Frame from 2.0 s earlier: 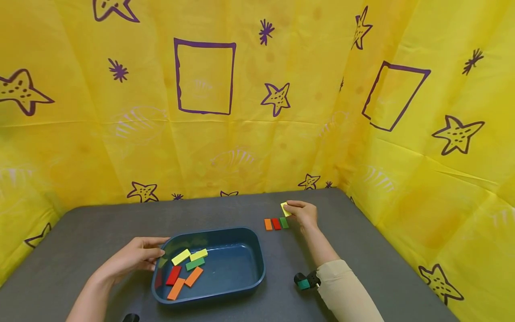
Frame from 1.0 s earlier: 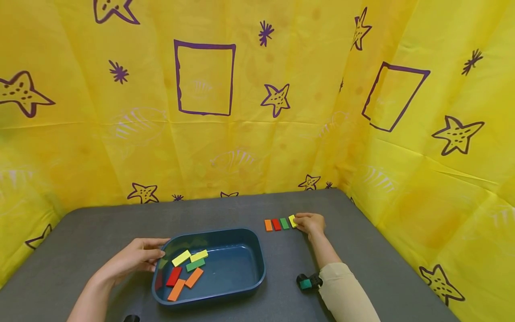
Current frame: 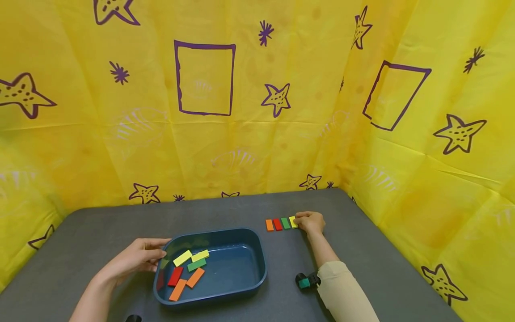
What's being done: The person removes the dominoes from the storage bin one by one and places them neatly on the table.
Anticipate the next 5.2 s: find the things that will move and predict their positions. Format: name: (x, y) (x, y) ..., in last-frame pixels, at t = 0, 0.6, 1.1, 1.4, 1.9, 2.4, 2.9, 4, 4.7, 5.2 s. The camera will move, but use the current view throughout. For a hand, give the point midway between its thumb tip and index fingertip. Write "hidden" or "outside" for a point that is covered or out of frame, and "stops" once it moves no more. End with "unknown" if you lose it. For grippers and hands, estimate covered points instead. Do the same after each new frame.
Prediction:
right hand: (293, 221) (293, 218) (277, 209) (260, 208) (234, 218) (204, 242) (192, 263) (193, 278) stops

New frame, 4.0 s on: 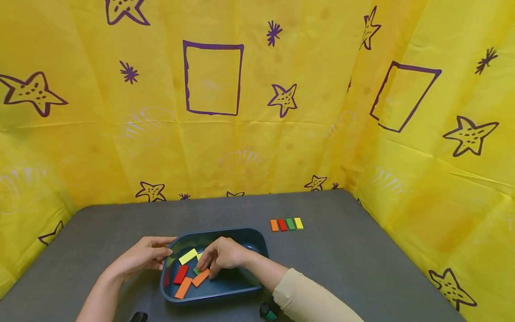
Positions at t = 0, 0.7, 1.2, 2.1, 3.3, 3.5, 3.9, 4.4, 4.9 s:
orange domino: (201, 277) (201, 277) (201, 279) (201, 256) (231, 216) (243, 211) (265, 207) (285, 207) (301, 210)
right hand: (199, 276) (200, 275) (201, 279) (200, 256) (232, 219) (242, 214) (265, 210) (285, 210) (300, 213)

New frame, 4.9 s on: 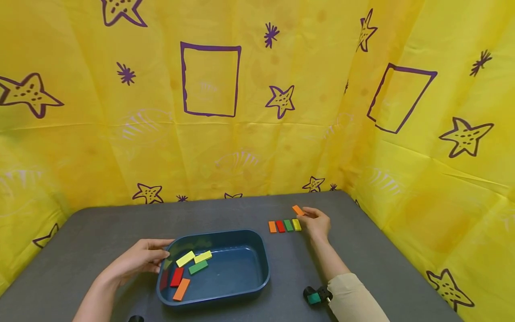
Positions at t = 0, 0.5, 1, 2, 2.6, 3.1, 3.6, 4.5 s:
orange domino: (299, 211) (305, 218) (306, 222) stops
right hand: (298, 214) (305, 222) (308, 226) (307, 223) (299, 214) (277, 210) (248, 216) (190, 257)

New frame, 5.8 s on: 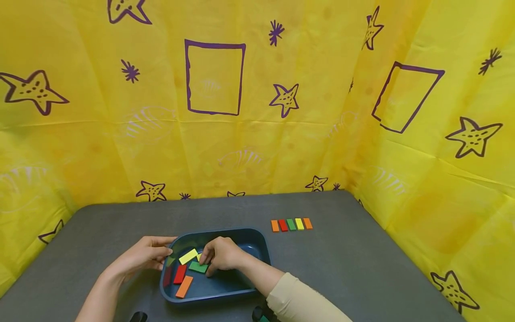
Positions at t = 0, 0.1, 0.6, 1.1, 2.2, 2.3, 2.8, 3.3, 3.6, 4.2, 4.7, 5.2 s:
green domino: (199, 267) (199, 268) (197, 267) (198, 261) (230, 217) (237, 214) (269, 205) (304, 210) (313, 215) (315, 220) stops
right hand: (199, 274) (199, 274) (195, 273) (196, 264) (229, 221) (235, 218) (269, 208) (304, 213) (315, 219) (317, 224) stops

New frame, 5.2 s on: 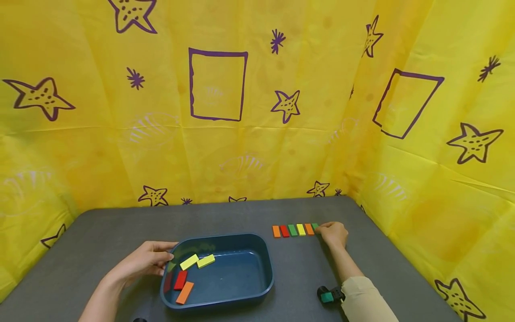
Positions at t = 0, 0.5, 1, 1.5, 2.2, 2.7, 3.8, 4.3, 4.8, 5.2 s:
yellow domino: (206, 261) (206, 261) (206, 261) (206, 261) (206, 261) (205, 262) (206, 265) (206, 260) (209, 247) (217, 237)
right hand: (318, 231) (307, 221) (271, 216) (230, 232) (203, 255) (202, 261) (205, 270) (205, 263) (208, 248) (218, 238)

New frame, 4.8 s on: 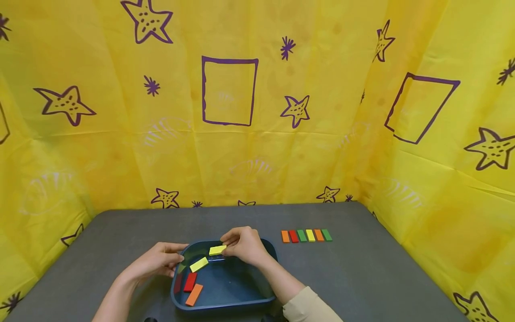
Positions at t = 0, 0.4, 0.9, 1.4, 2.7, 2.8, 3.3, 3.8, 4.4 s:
yellow domino: (218, 250) (227, 240) (251, 222) (276, 208) (335, 226) (335, 228) (334, 233) stops
right hand: (217, 250) (227, 241) (253, 223) (279, 211) (338, 230) (338, 232) stops

